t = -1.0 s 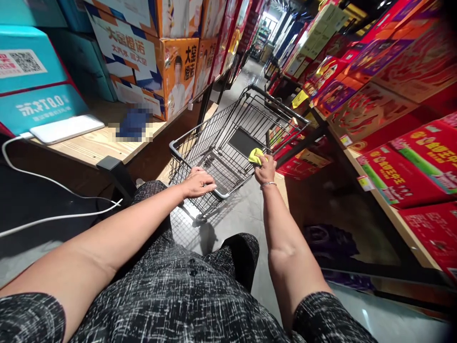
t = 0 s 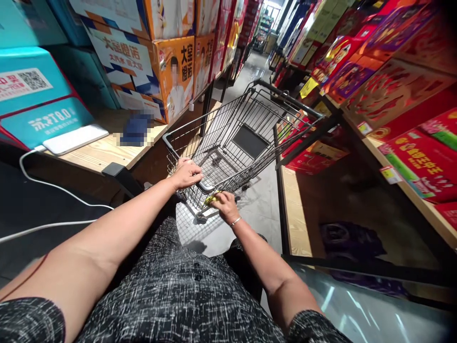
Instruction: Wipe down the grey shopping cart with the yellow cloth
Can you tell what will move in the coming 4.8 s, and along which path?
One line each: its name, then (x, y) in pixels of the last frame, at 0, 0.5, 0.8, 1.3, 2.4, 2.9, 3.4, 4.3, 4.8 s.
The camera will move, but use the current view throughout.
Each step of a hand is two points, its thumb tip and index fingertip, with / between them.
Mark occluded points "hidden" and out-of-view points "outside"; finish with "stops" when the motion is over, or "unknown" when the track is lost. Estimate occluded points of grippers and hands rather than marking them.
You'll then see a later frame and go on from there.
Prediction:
grey wire shopping cart: (231, 149) (232, 149) (231, 148) (234, 150) (262, 165) (260, 173) (264, 176) (266, 173) (266, 172)
yellow cloth: (212, 199) (221, 198) (246, 178) (235, 171) (211, 172) (209, 198) (215, 178) (237, 180) (221, 194)
left hand: (203, 176)/(198, 179) (201, 176)/(204, 179) (202, 176)/(205, 180) (205, 179)/(207, 184) (202, 160)/(201, 169) (200, 152)/(201, 163) (204, 159)/(204, 163) (213, 159)/(216, 159) (215, 157)/(213, 162)
right hand: (215, 204)/(210, 205) (222, 206)/(221, 194) (239, 188)/(241, 176) (234, 177)/(235, 173) (209, 183)/(205, 179) (208, 205)/(205, 203) (215, 191)/(209, 186) (234, 192)/(228, 188) (223, 203)/(218, 201)

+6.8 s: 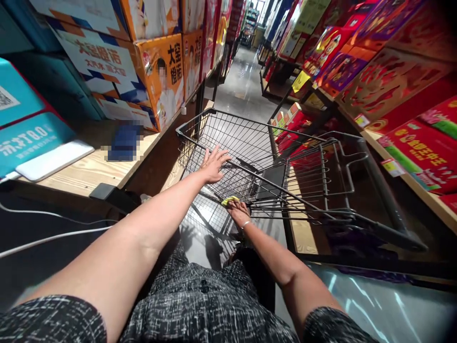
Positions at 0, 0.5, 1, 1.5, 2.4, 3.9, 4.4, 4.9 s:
grey wire shopping cart: (263, 171) (258, 165) (264, 162) (258, 160) (247, 153) (235, 154) (235, 157) (236, 154)
yellow cloth: (230, 201) (289, 192) (243, 197) (299, 191) (298, 217) hidden (288, 173) (214, 197)
left hand: (218, 173)/(231, 161) (233, 170)/(243, 155) (231, 170)/(244, 156) (250, 181)/(266, 167) (237, 169)/(242, 164) (221, 164)/(222, 157) (217, 160)/(219, 154) (212, 157)/(214, 148)
right hand: (232, 211)/(227, 209) (280, 205)/(274, 198) (244, 209)/(237, 205) (289, 205)/(284, 196) (302, 231)/(289, 210) unknown

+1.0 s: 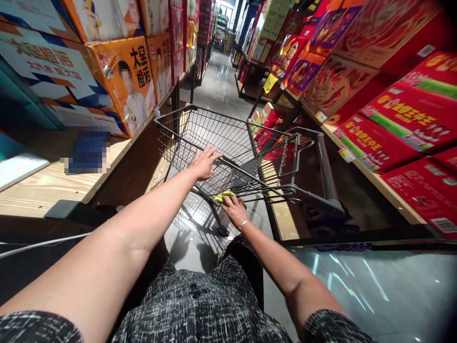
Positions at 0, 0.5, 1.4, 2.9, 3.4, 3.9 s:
grey wire shopping cart: (239, 160) (234, 158) (223, 152) (210, 155) stops
yellow cloth: (224, 196) (271, 184) (266, 208) hidden (260, 168) (180, 199)
left hand: (209, 171)/(221, 156) (229, 180)/(242, 165) (214, 169)/(219, 164) (198, 166)/(199, 159) (194, 163)/(195, 156) (188, 160)/(190, 151)
right hand: (227, 208)/(220, 204) (264, 198)/(259, 190) (271, 219)/(256, 202) unknown

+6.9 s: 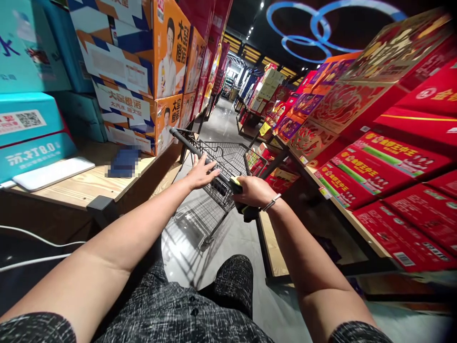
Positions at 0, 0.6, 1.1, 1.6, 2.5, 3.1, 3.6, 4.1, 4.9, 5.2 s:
grey wire shopping cart: (225, 176) (227, 173) (229, 174) (240, 182) (237, 198) (235, 208) (230, 216) (233, 218) (233, 193) (231, 190)
yellow cloth: (236, 182) (235, 177) (241, 184) (235, 184) (230, 186) (222, 180) (212, 174) (227, 177) stops
left hand: (217, 171)/(216, 164) (225, 183)/(219, 186) (222, 179)/(214, 186) (204, 167)/(206, 162) unknown
right hand: (234, 197)/(237, 191) (232, 187)/(231, 179) (239, 192)/(238, 186) (232, 191)/(232, 184) (229, 192)/(230, 186) (217, 188)/(218, 183) (206, 182)/(210, 179) (221, 179)/(224, 176) unknown

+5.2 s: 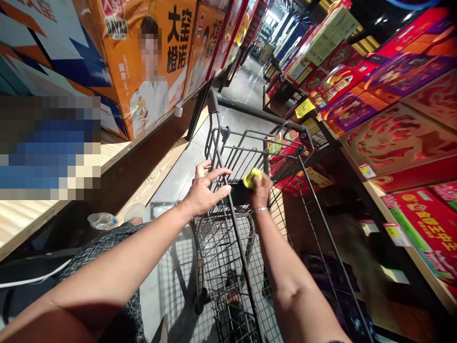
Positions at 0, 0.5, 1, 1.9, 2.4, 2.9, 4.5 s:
grey wire shopping cart: (261, 233) (257, 234) (259, 229) (255, 219) (256, 230) (262, 229) (251, 228)
yellow cloth: (252, 178) (283, 167) (303, 164) (267, 175) (238, 184) (227, 225) (218, 247)
left hand: (227, 189)/(229, 175) (229, 186)/(229, 174) (230, 188)/(230, 173) (229, 184)/(229, 166) (234, 184)/(241, 165) (240, 194)/(242, 165) (233, 183)/(236, 169)
right hand: (254, 189)/(251, 178) (276, 179)/(282, 166) (302, 168)/(301, 163) unknown

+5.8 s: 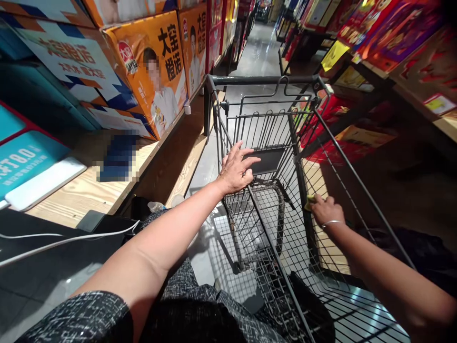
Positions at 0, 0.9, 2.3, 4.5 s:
grey wire shopping cart: (282, 200) (275, 203) (273, 198) (284, 190)
yellow cloth: (311, 202) (313, 204) (245, 231) (231, 237)
left hand: (251, 172)/(259, 161) (166, 140)/(150, 134) (254, 182)/(266, 175) (255, 203)/(259, 198)
right hand: (314, 206)/(313, 211) (319, 213)/(310, 207) (237, 229)/(235, 226) (225, 241)/(226, 238)

